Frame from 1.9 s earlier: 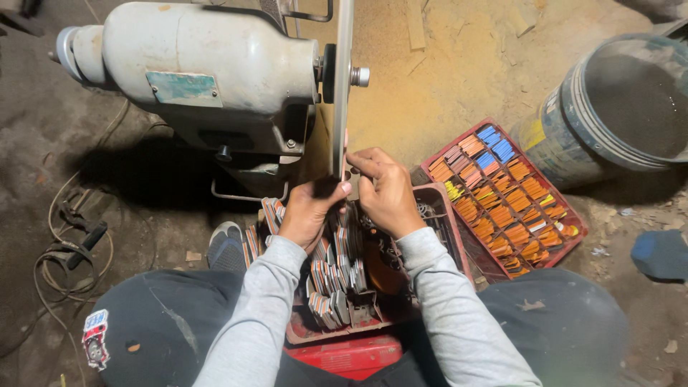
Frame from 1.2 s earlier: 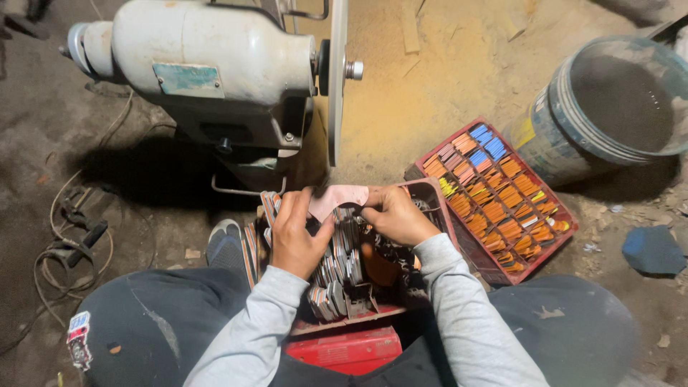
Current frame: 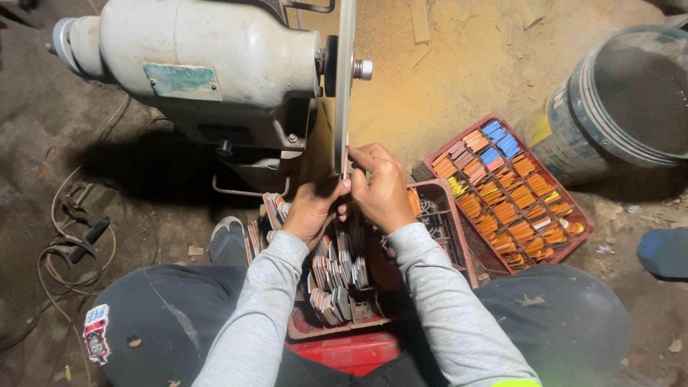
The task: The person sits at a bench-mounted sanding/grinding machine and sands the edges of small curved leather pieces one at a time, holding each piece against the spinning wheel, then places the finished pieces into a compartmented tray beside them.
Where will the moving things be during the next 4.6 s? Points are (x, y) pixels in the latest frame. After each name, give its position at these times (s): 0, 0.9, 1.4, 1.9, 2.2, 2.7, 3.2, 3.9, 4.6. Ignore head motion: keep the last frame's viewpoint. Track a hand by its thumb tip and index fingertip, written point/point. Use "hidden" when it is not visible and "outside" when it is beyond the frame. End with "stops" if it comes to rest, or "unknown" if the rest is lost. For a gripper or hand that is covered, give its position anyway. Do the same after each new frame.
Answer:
pink and brown curved leather piece: (346, 159) (393, 251) (420, 246) (427, 255) (432, 261) hidden hidden hidden hidden
orange curved leather piece: (384, 272) (384, 272) (384, 272) (375, 264) (373, 245) (367, 211) (349, 168) (347, 161) (346, 162)
left hand: (347, 183)/(351, 185) (376, 260)/(376, 252) (370, 257)/(366, 244) (364, 256)/(360, 246) (362, 254)/(360, 242) (373, 249)/(359, 217) (358, 200)/(357, 183) (353, 194)/(350, 185) (352, 193)/(351, 186)
right hand: (361, 169)/(349, 148) (398, 230)/(393, 219) (435, 238)/(432, 223) (387, 266)/(394, 246) (380, 266)/(376, 248) (371, 226)/(378, 197) (362, 177)/(354, 149) (367, 176)/(351, 148) (367, 176)/(351, 148)

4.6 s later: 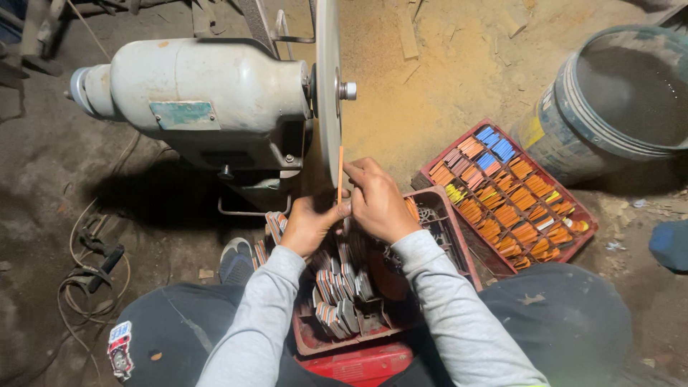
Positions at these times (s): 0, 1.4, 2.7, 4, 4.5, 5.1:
orange curved leather piece: (340, 176) (369, 228) (347, 211) (342, 213) (342, 176) (339, 190)
left hand: (349, 206)/(348, 199) (358, 242)/(351, 222) (347, 230)/(333, 218) (339, 235)/(327, 226) (347, 202)/(350, 201) (344, 215)/(347, 226)
right hand: (361, 188)/(344, 163) (371, 225)/(369, 209) (374, 216)/(369, 219) (368, 219)/(355, 213) (363, 183)/(349, 169) (355, 200)/(345, 185)

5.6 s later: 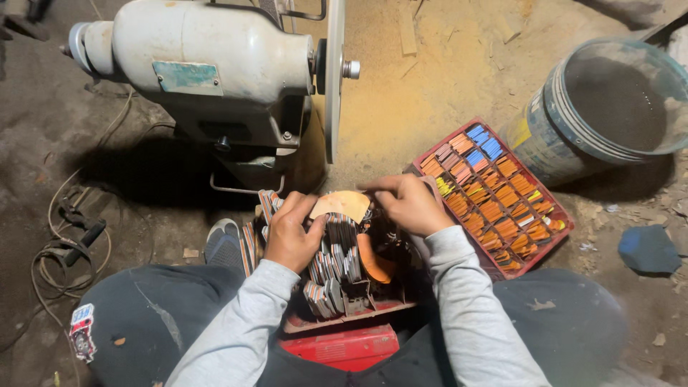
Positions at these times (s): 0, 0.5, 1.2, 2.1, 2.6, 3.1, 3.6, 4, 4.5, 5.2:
orange curved leather piece: (341, 204) (353, 198) (338, 152) (361, 204) (411, 236) (419, 242) (414, 239) (410, 236) (396, 223) (340, 156)
left hand: (324, 216)/(318, 199) (332, 212)/(316, 185) (344, 183)/(343, 173) (364, 245)/(350, 215) (360, 252)/(352, 234) (357, 251)/(350, 234) (356, 248)/(348, 236) (356, 248)/(348, 234) (385, 260)/(369, 220) (345, 193)/(346, 179)
right hand: (377, 194)/(362, 187) (367, 205)/(367, 201) (355, 164)/(345, 146) (372, 205)/(368, 199) (427, 234)/(430, 229) (436, 231)/(434, 228) (383, 252)/(391, 240) (420, 252)/(431, 226) (403, 229)/(413, 226) (358, 174)/(347, 152)

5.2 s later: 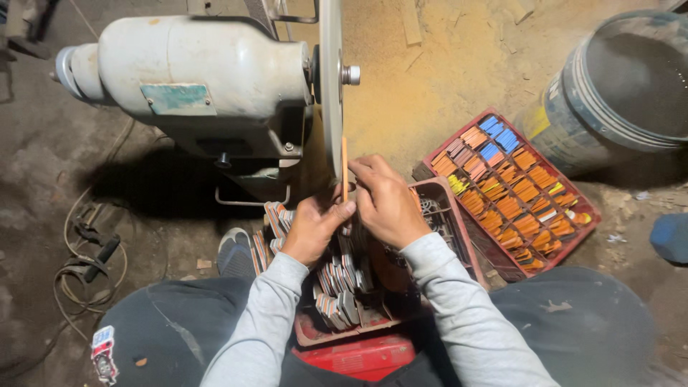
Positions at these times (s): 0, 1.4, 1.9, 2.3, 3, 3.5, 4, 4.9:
orange curved leather piece: (344, 170) (430, 248) (449, 254) stops
orange curved leather piece: (388, 280) (388, 280) (381, 269) (380, 264) (353, 178) (347, 151) (353, 199) (344, 175)
left hand: (352, 204)/(353, 188) (372, 264)/(366, 244) (366, 261)/(358, 243) (366, 257)/(359, 234) (356, 210)/(355, 199) (349, 189)/(350, 192) (347, 221)/(334, 202) (345, 205)/(349, 203)
right hand: (365, 185)/(352, 162) (439, 236)/(442, 231) (395, 267)/(400, 255) (388, 274)/(393, 253) (361, 180)/(357, 165) (362, 169)/(346, 147) (375, 199)/(358, 195) (353, 190)/(342, 163)

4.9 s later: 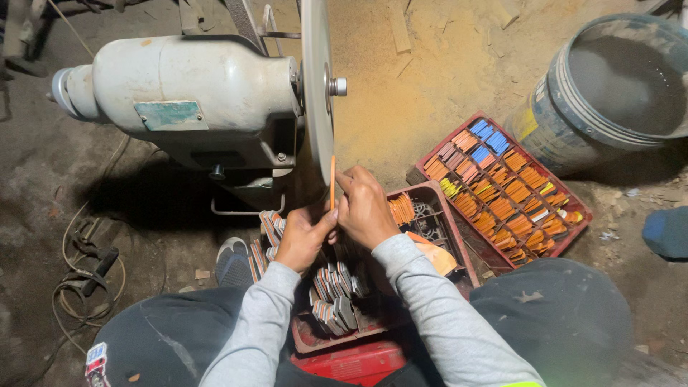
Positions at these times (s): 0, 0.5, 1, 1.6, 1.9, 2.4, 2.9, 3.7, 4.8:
orange curved leather piece: (332, 184) (341, 187) (339, 193) (332, 163) (332, 183) (348, 223) (350, 200) (333, 170) (333, 187)
left hand: (338, 212)/(342, 209) (345, 217)/(345, 202) (346, 221)/(339, 205) (339, 192)/(344, 192) (337, 213)/(342, 212) (369, 267)/(354, 250) (360, 227)/(340, 198) (340, 200)/(342, 195) (342, 218)/(345, 213)
right hand: (345, 197)/(334, 171) (356, 190)/(347, 176) (358, 197)/(344, 190) (347, 178)/(335, 154) (346, 197)/(333, 175) (361, 235)/(351, 218) (374, 178)/(364, 180) (354, 180)/(334, 158) (357, 198)/(340, 185)

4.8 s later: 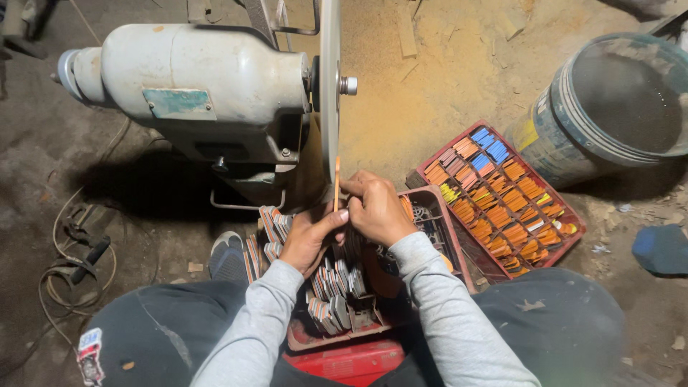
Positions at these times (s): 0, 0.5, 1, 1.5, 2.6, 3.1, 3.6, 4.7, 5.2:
orange curved leather piece: (337, 185) (343, 212) (401, 234) (414, 248) (430, 253) stops
orange curved leather piece: (382, 278) (382, 278) (382, 278) (382, 278) (370, 256) (376, 266) (356, 206) (341, 204) (337, 163)
left hand: (343, 217)/(347, 212) (349, 240)/(325, 212) (379, 264)/(378, 250) (371, 262)/(364, 246) (355, 249)/(349, 234) (356, 271)/(347, 239) (364, 235)/(358, 214) (346, 231)/(334, 208) (343, 191)/(345, 196)
right hand: (359, 197)/(342, 184) (373, 223)/(359, 214) (416, 236)/(414, 228) (428, 250)/(432, 233) (376, 282)/(373, 268) (380, 274)/(386, 254) (363, 219)/(362, 186) (365, 204)/(350, 191) (353, 177)/(338, 151)

